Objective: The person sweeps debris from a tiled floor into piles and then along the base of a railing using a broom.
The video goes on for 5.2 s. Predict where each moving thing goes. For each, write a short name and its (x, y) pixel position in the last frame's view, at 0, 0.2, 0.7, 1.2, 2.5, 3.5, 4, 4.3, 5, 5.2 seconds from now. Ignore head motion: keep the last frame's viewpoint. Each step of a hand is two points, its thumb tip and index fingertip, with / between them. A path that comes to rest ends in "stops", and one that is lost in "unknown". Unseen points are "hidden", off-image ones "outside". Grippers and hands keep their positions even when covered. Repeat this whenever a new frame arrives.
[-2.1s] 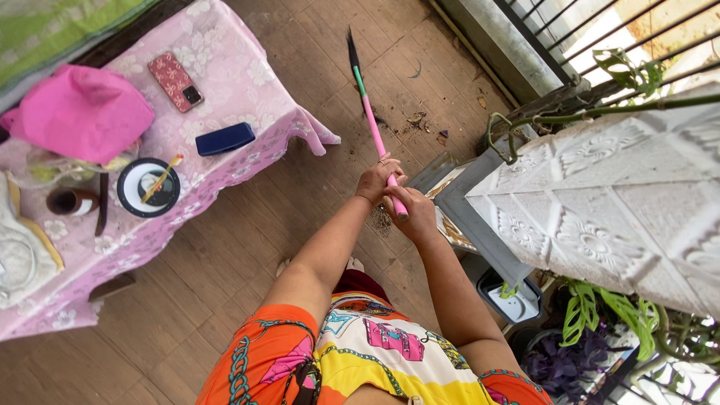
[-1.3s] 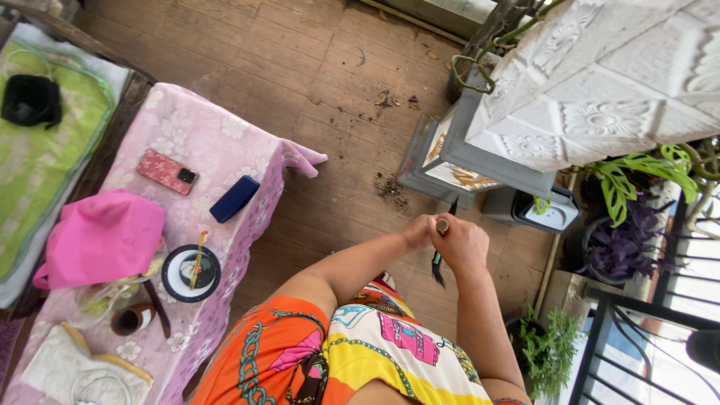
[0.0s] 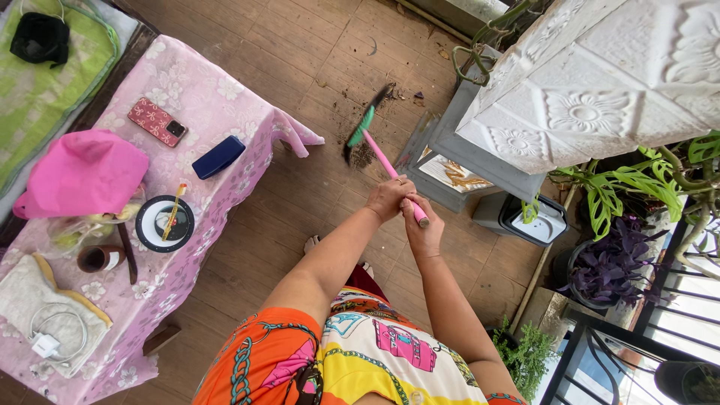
broom with pink handle and green head: (381, 158) (394, 198) (411, 230) (397, 192) (382, 68) (453, 35) (433, 67) (423, 57) (375, 125) (376, 135)
pile of dirt and dry leaves: (360, 149) (362, 149) (362, 149) (362, 149) (357, 42) (401, 15) (397, 32) (404, 46) (409, 64) (409, 64)
left hand: (407, 194)/(409, 193) (417, 217)/(428, 215) (416, 237)/(423, 231) (401, 201)/(406, 197) (392, 108)/(396, 108) (464, 89)/(466, 81) (452, 105)/(453, 99) (450, 90)/(451, 88) (411, 115)/(411, 111) (407, 127)/(405, 127)
right hand: (405, 200)/(408, 195) (416, 216)/(422, 216) (414, 235)/(421, 233) (401, 182)/(404, 187) (384, 90)/(390, 92) (472, 64)/(472, 64) (462, 87)/(459, 85) (457, 83)/(458, 77) (416, 94)/(422, 105) (404, 116)/(412, 123)

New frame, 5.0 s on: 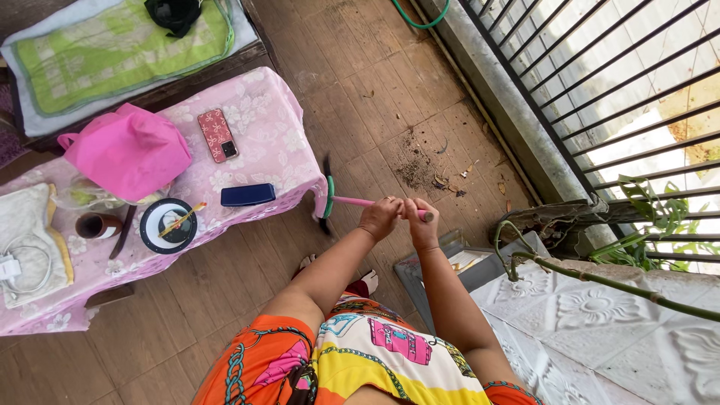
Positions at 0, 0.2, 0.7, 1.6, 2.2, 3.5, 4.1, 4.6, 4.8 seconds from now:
broom with pink handle and green head: (357, 202) (354, 209) (420, 214) (370, 203) (343, 140) (302, 133) (402, 127) (320, 109) (312, 120)
pile of dirt and dry leaves: (417, 169) (417, 169) (416, 182) (414, 167) (414, 167) (414, 167) (418, 139) (425, 131) (425, 131)
left hand: (396, 211)/(398, 209) (388, 218)/(387, 217) (422, 233)/(421, 226) (401, 210)/(400, 211) (377, 165)/(374, 164) (341, 149)/(340, 148) (399, 143)/(402, 137) (362, 120)/(359, 121) (350, 130)/(348, 132)
right hand: (406, 201)/(405, 213) (386, 211)/(390, 220) (392, 231)/(398, 231) (392, 204)/(396, 212) (355, 154)/(362, 158) (333, 130)/(334, 139) (358, 122)/(365, 125) (354, 104)/(359, 116) (341, 115)/(346, 124)

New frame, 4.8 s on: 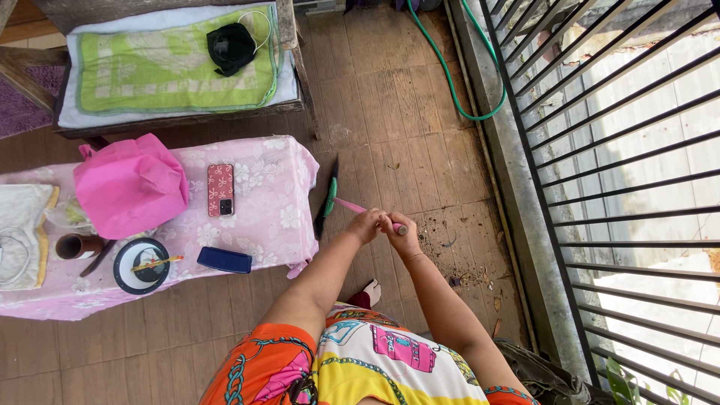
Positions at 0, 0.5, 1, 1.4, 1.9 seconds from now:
broom with pink handle and green head: (352, 207) (413, 226) (390, 197) (341, 153) (415, 193)
left hand: (385, 223)/(382, 224) (422, 242)/(424, 238) (415, 219)/(423, 215) (372, 183)/(378, 182) (422, 222)/(425, 219)
right hand: (383, 216)/(385, 223) (415, 228)/(419, 236) (416, 203)/(419, 217) (376, 178)/(376, 182) (405, 200)/(409, 205)

